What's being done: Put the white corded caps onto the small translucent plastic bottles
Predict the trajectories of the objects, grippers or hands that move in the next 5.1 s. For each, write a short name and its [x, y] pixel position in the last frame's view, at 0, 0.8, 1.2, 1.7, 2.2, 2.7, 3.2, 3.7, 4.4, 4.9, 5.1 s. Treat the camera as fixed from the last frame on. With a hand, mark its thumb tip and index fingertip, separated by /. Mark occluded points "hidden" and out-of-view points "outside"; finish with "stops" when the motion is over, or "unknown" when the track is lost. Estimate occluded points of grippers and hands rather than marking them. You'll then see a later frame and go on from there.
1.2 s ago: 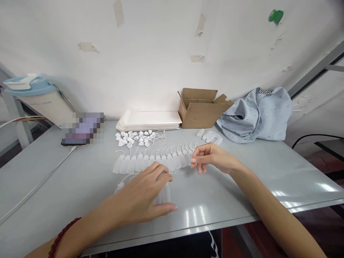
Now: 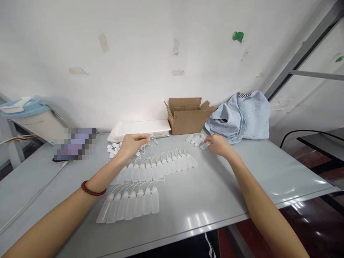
small translucent bottle: [205, 145] [162, 160] [161, 168] [162, 171] [162, 177] [163, 178] [163, 177] [166, 190] [163, 202] stops
white corded cap: [151, 138] [160, 168] [162, 172] [165, 174] [164, 175] [163, 175] [166, 165] [169, 177] hidden hidden hidden
left hand: [151, 139]/[150, 139] [158, 170]/[160, 174] [160, 172]/[161, 177] [163, 176]/[163, 175] [161, 177]/[162, 182] [163, 178]/[159, 187] [168, 184]/[167, 168] [170, 197]/[172, 181] [166, 210]/[163, 198] [163, 208]/[162, 199] [162, 209]/[163, 198]
right hand: [212, 147]/[204, 144] [173, 164]/[169, 151] [170, 172]/[170, 165] [169, 172]/[168, 167] [166, 175]/[166, 173] [166, 182]/[161, 175] [169, 166]/[160, 168] [172, 183]/[168, 189] [182, 186]/[178, 190] [182, 184]/[178, 188] [183, 171]/[179, 177]

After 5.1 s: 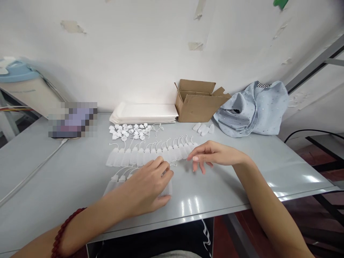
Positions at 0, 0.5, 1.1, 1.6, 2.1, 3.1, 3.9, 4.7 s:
small translucent bottle: [212, 128] hidden hidden [215, 130] [212, 130] [173, 159] [174, 158] [175, 164]
white corded cap: hidden hidden [160, 125] [146, 138] [153, 144] [166, 158] [170, 156] [175, 152]
left hand: [168, 193]/[169, 183] [160, 148]/[163, 144] [160, 126]/[162, 125] [149, 139]/[146, 141] [152, 143]/[151, 147] [166, 155]/[168, 159] [171, 162]/[172, 160] [175, 170]/[178, 154]
right hand: [193, 159]/[187, 164] [207, 129]/[202, 125] [208, 129]/[204, 129] [219, 133]/[211, 128] [216, 132]/[211, 132] [176, 163]/[173, 155] [175, 164]/[170, 154] [179, 156]/[170, 152]

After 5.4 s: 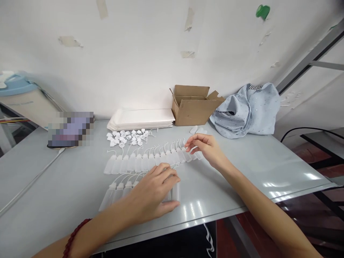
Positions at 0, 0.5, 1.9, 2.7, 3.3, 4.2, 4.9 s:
small translucent bottle: [199, 131] [199, 131] [199, 131] [203, 134] [173, 154] [173, 162] [170, 165]
white corded cap: hidden hidden [145, 133] [146, 129] [159, 155] [166, 162] [169, 162]
left hand: [177, 202]/[180, 185] [175, 199]/[177, 183] [144, 138]/[144, 141] [148, 129]/[147, 133] [155, 156]/[156, 157] [165, 163]/[166, 161] [167, 169]/[169, 162]
right hand: [192, 142]/[188, 144] [195, 140]/[190, 142] [209, 135]/[200, 132] [208, 137]/[201, 134] [177, 161]/[170, 151] [176, 168]/[166, 157] [174, 171]/[166, 161]

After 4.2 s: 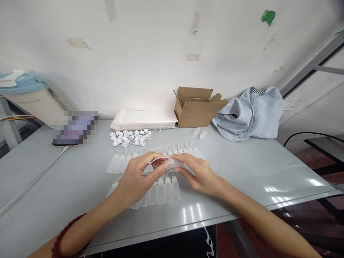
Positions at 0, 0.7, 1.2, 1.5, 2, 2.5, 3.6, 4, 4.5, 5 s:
small translucent bottle: [176, 163] [173, 166] [174, 173] [176, 171] [184, 190] [184, 194] [182, 188] stops
white corded cap: [169, 163] [171, 163] [173, 159] [175, 161] [183, 177] hidden hidden [181, 175] stops
left hand: [168, 164]/[169, 162] [170, 170]/[173, 163] [172, 176]/[180, 161] [174, 179]/[181, 165] [190, 205]/[189, 182] [189, 206]/[188, 188] [184, 198]/[184, 183] [186, 201]/[184, 180] [147, 138]/[149, 138] [150, 138]/[152, 140]
right hand: [179, 169]/[169, 158] [178, 172]/[169, 162] [177, 169]/[167, 162] [175, 174]/[166, 164] [189, 184]/[184, 187] [195, 189]/[195, 196] [191, 187]/[187, 188] [193, 184]/[187, 185] [210, 134]/[204, 133] [209, 138]/[201, 134]

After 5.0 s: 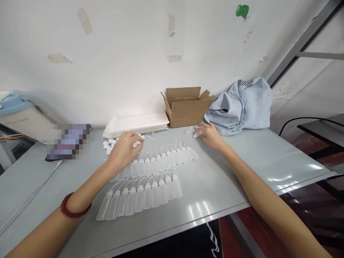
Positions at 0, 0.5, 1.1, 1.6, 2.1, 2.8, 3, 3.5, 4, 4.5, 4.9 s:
small translucent bottle: [197, 133] [182, 139] [166, 163] [164, 168] [164, 169] [174, 177] [186, 186] [184, 183] stops
white corded cap: [142, 139] [156, 158] [162, 161] [162, 164] [162, 164] [173, 165] [184, 173] [182, 173] stops
left hand: [142, 143]/[144, 144] [154, 160]/[155, 161] [159, 166]/[161, 163] [161, 167]/[163, 163] [162, 167]/[164, 164] [173, 180]/[176, 165] [186, 195]/[189, 176] [182, 189]/[186, 178] [181, 191]/[186, 180] [161, 157]/[160, 151] [145, 134]/[146, 135]
right hand: [202, 136]/[195, 132] [185, 142]/[182, 138] [170, 168]/[164, 159] [169, 174]/[156, 160] [168, 174]/[157, 161] [173, 166]/[177, 164] [190, 142]/[196, 152] [187, 149]/[194, 156] [184, 166]/[188, 170] [192, 135]/[190, 137] [197, 134]/[187, 130]

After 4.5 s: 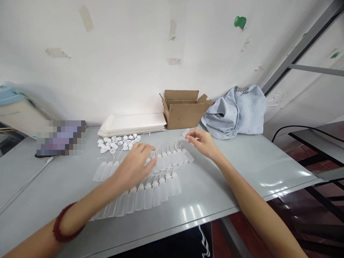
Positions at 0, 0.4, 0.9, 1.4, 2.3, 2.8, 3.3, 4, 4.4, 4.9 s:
small translucent bottle: [185, 133] [185, 132] [188, 136] [181, 131] [154, 160] [155, 162] [155, 164] [157, 162] [159, 160] [158, 158]
white corded cap: hidden hidden hidden [150, 135] [143, 162] [146, 162] [148, 162] [152, 162] [154, 158] [154, 157]
left hand: [156, 158]/[156, 151] [141, 134]/[143, 135] [139, 137]/[142, 139] [149, 138]/[147, 139] [139, 165]/[145, 165] [142, 168]/[145, 165] [145, 166]/[147, 166] [133, 156]/[138, 155] [129, 150]/[134, 148] [131, 150]/[132, 150]
right hand: [188, 137]/[186, 139] [193, 137]/[183, 132] [188, 138]/[186, 138] [179, 135]/[177, 129] [159, 164]/[145, 156] [159, 166]/[146, 158] [156, 169]/[149, 158] [155, 168]/[151, 160] [155, 165]/[153, 157] [156, 163]/[152, 156]

